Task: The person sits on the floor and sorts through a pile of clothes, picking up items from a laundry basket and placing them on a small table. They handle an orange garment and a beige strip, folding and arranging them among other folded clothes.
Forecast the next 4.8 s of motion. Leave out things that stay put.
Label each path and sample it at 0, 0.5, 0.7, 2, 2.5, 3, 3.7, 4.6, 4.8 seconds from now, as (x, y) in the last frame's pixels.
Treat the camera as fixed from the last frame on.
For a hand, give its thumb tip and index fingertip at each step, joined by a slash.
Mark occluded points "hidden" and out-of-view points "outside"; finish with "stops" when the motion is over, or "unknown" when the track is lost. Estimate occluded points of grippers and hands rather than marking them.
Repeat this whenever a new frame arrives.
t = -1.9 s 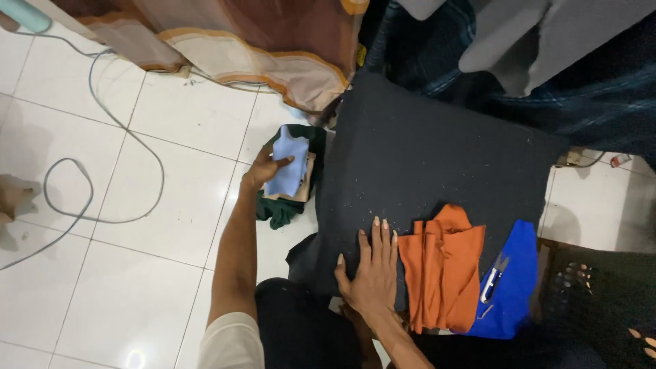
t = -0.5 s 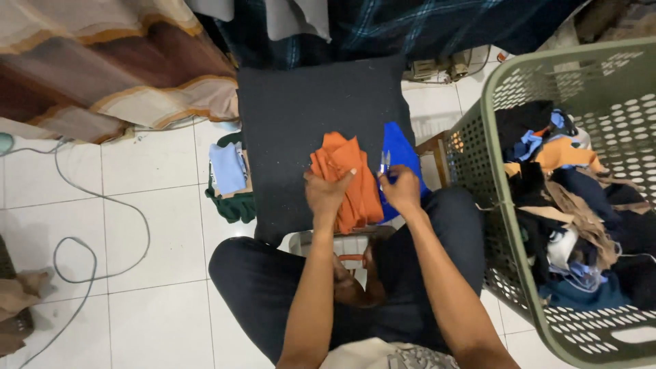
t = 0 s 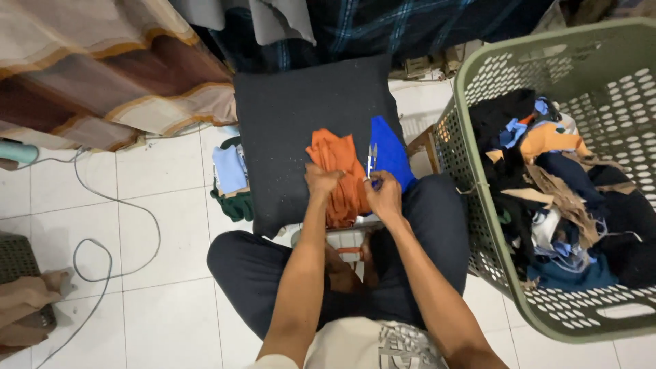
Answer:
rust-orange garment: (338, 172) (338, 149) (338, 126) (348, 202) (329, 186) (338, 159) (274, 120) (265, 96) (262, 98)
small rust-orange scrap: hidden hidden hidden hidden (260, 207) (257, 209) (257, 209) (256, 139) hidden
left hand: (345, 172)/(317, 162) (352, 156)/(335, 134) (346, 152)/(332, 131) (332, 200)/(334, 187) (298, 220)/(301, 172) (289, 178)/(295, 167) (278, 117)/(260, 96) (262, 91)/(244, 84) (257, 100)/(235, 91)
right hand: (366, 179)/(371, 175) (381, 173)/(337, 202) (384, 148)/(321, 183) (343, 212)/(339, 184) (330, 185)/(325, 157) (336, 161)/(334, 135) (277, 100)/(286, 108) (283, 154)/(281, 151) (262, 98)/(255, 90)

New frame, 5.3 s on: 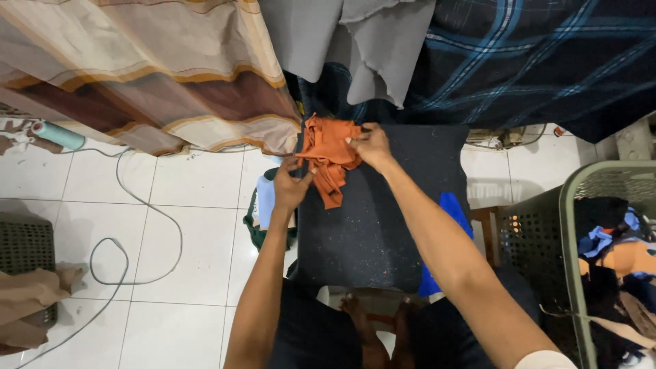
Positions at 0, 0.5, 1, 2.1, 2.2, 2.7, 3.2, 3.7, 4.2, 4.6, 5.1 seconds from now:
beige-orange fabric strip: (625, 254) (625, 254) (625, 254) (625, 254) (625, 254) (612, 256) outside outside outside outside outside
left hand: (314, 169)/(297, 157) (332, 218)/(318, 205) (427, 262)/(419, 247) (627, 318)/(638, 302) (616, 303)/(625, 288) (625, 316)/(637, 311) (626, 322)/(634, 308) outside/(633, 362) outside outside outside
right hand: (347, 142)/(359, 126) (481, 191)/(485, 182) (596, 317)/(629, 293) outside outside (573, 266)/(579, 267) outside outside outside outside outside

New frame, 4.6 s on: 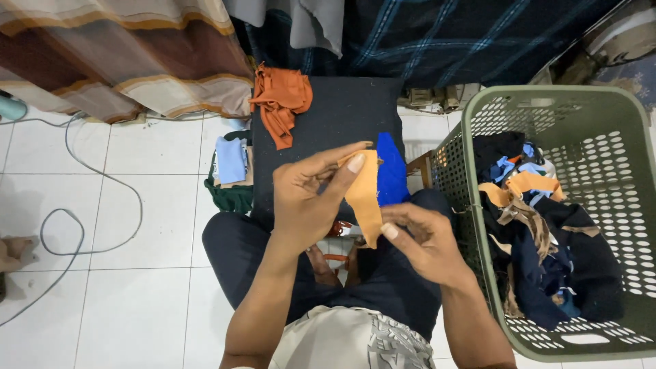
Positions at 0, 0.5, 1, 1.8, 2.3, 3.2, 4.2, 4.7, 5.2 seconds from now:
small thread snips: (372, 173) (372, 173) (372, 173) (372, 173) (372, 173) (372, 173) (359, 206) (343, 230) (341, 230)
beige-orange fabric strip: (365, 193) (373, 185) (376, 188) (380, 176) (367, 146) (330, 174) (332, 183) stops
left hand: (360, 161)/(362, 141) (373, 167)/(375, 153) (373, 171)/(376, 157) (375, 164)/(376, 148) (362, 202)/(376, 198) (325, 235)/(326, 225) (334, 252)/(331, 237) (333, 250)/(328, 228) (335, 251)/(330, 226)
right hand: (384, 226)/(375, 212) (364, 211)/(366, 196) (372, 206)/(369, 208) (380, 185)/(382, 189) (392, 86)/(390, 96) (370, 146)/(375, 149) (359, 210)/(361, 209) (344, 222)/(350, 243) (337, 226)/(347, 245)

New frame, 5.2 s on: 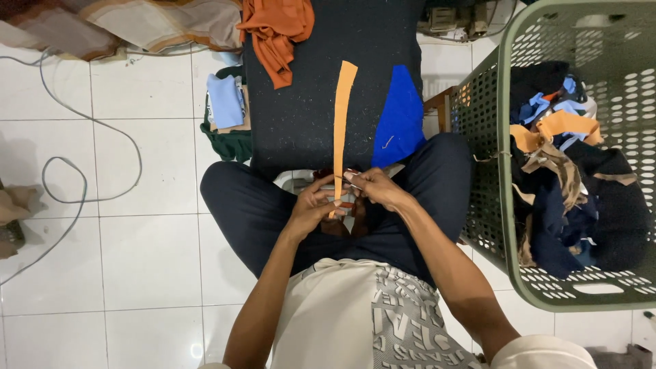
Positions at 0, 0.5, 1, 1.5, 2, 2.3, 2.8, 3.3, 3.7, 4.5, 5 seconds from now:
small thread snips: (350, 180) (348, 179) (347, 179) (348, 180) (348, 180) (348, 180) (349, 180) (348, 179) (354, 173) (386, 157) (393, 119)
beige-orange fabric strip: (340, 128) (341, 126) (341, 128) (341, 128) (341, 128) (341, 128) (342, 127) (342, 126) (343, 116) (347, 107) (346, 110)
left hand: (343, 203)/(337, 176) (344, 203)/(338, 176) (344, 204)/(339, 175) (342, 203)/(337, 176) (342, 204)/(337, 176) (341, 204)/(337, 177) (342, 203)/(337, 176) (342, 204)/(337, 177) (337, 205)/(333, 182) (347, 139)/(332, 137) (346, 101)/(334, 97)
right hand: (344, 176)/(355, 196) (344, 176)/(356, 195) (344, 174)/(356, 195) (344, 175)/(355, 196) (345, 173)/(353, 193) (345, 175)/(355, 194) (343, 174)/(353, 193) (343, 175)/(353, 193) (351, 162)/(356, 184) (373, 153)/(373, 166) (389, 129)/(395, 127)

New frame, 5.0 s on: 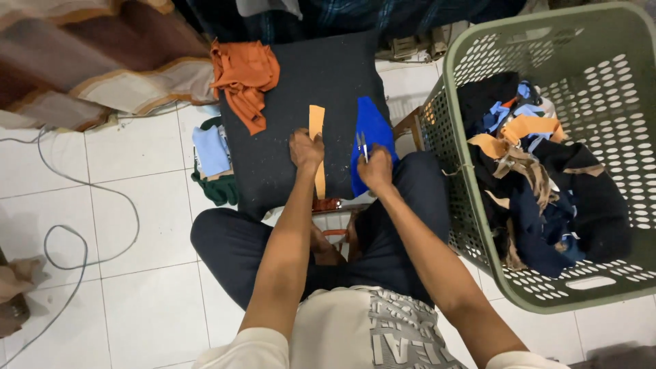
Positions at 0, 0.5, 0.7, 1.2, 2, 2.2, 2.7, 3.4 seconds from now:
beige-orange fabric strip: (318, 146) (329, 157) (341, 154) (323, 205) (319, 263) (319, 265) (324, 267) (327, 268)
left hand: (319, 137)/(307, 134) (336, 140)/(335, 138) (346, 166)/(343, 152) (339, 200)/(309, 171) (345, 249)/(325, 204) (348, 247)/(324, 202) (355, 255)/(329, 207) (359, 256)/(334, 206)
right hand: (362, 156)/(368, 154) (354, 140)/(350, 146) (350, 133)/(342, 144) (334, 167)/(324, 172) (349, 226)/(346, 226) (352, 222)/(349, 226) (362, 200)/(352, 196) (374, 178)/(370, 189)

